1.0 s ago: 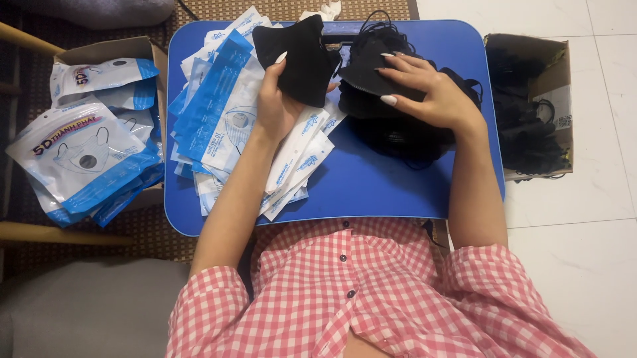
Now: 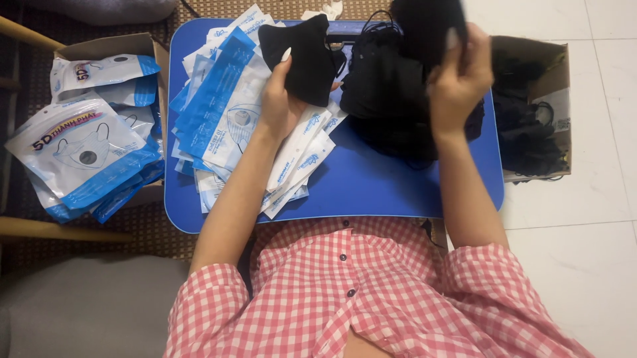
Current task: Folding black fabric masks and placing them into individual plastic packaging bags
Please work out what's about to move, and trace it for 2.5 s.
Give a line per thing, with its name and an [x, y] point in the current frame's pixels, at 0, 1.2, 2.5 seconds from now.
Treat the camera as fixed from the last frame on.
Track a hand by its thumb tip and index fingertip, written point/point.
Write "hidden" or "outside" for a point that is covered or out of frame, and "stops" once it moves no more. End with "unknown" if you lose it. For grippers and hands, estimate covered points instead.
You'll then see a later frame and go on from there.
stack of folded black masks: [303, 59] [298, 61] [308, 72]
black fabric mask: [428, 27] [302, 52] hidden
black fabric mask: hidden [374, 81] [326, 48]
left hand: [290, 62]/[315, 50] [292, 66]/[305, 54] [303, 76]/[309, 62]
right hand: [449, 39]/[451, 27] [375, 127]/[368, 78] [355, 77]/[343, 66]

